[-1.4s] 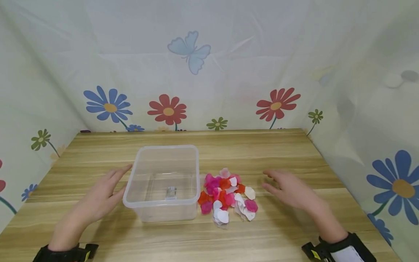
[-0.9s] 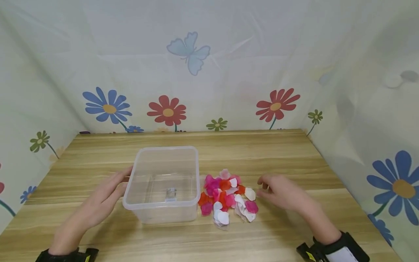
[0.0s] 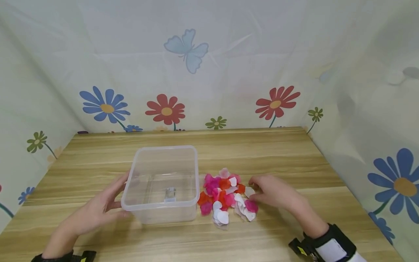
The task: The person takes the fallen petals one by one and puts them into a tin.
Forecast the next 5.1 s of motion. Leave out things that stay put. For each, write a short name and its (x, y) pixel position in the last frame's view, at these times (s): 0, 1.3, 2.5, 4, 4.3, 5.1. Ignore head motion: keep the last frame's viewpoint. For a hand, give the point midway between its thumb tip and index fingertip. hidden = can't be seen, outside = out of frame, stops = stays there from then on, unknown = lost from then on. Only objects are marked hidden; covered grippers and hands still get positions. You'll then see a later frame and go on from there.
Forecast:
cream petal: (249, 192) (251, 192) (253, 196) (231, 176) (220, 177) (192, 184)
left hand: (139, 188) (149, 189) stops
right hand: (251, 192) (253, 191) (254, 190) (234, 173) (224, 173) (197, 180)

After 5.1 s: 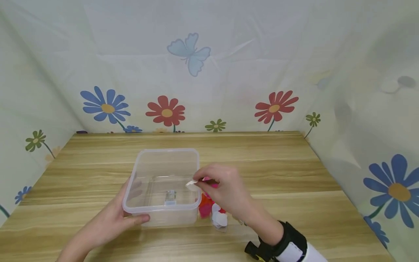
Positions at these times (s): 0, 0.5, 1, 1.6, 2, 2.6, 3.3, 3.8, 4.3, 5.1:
cream petal: (192, 186) (193, 194) (189, 205) stops
thin pale petal: hidden hidden hidden hidden hidden hidden (225, 184) (224, 178) (223, 176) (217, 170)
right hand: (197, 182) (195, 182) (208, 170) (222, 184) (229, 194) (229, 192) (226, 184) (224, 177) (225, 175) (217, 169)

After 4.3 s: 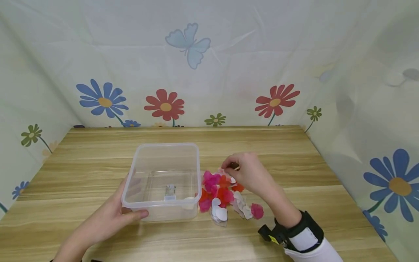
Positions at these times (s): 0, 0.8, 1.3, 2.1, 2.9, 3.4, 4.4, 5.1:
thin pale petal: (223, 172) (217, 166) (192, 179) hidden hidden hidden hidden hidden
magenta petal: (211, 180) (211, 180) (211, 180) (211, 180) (211, 180) (211, 183) (209, 175) (197, 166)
right hand: (225, 170) (217, 165) (195, 180) (204, 167) (211, 181) (209, 184) (212, 172) (201, 173)

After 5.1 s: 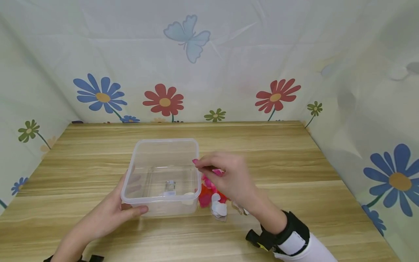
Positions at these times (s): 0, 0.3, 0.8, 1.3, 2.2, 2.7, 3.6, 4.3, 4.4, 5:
magenta petal: (196, 162) (185, 174) (179, 181) stops
red petal: hidden hidden hidden hidden (222, 181) (222, 181) (221, 176) (211, 165) (207, 165) (190, 176)
right hand: (201, 169) (192, 179) (191, 179) (204, 166) (220, 182) (223, 184) (221, 173) (212, 163) (209, 163) (193, 174)

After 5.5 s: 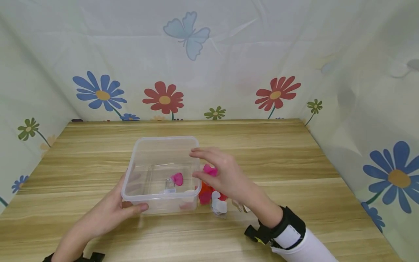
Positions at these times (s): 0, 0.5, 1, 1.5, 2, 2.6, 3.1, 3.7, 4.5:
white petal: hidden hidden hidden (230, 171) (230, 171) (226, 164) (221, 159) (202, 165) (190, 171)
right hand: (195, 165) (209, 160) (221, 165) (232, 170) (230, 173) (228, 165) (222, 159) (207, 162) (192, 170)

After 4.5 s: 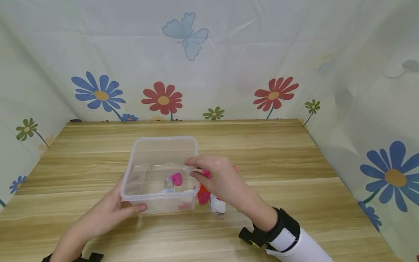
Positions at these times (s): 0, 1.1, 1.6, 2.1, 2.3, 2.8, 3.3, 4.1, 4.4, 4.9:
white petal: (189, 170) (167, 183) stops
coral pink petal: (228, 187) (228, 187) (228, 187) (227, 185) (226, 183) (225, 174) (217, 164) (196, 169) (191, 172) (187, 172)
right hand: (191, 169) (224, 175) (227, 187) (227, 185) (226, 183) (225, 173) (218, 163) (198, 168) (193, 170) (191, 169)

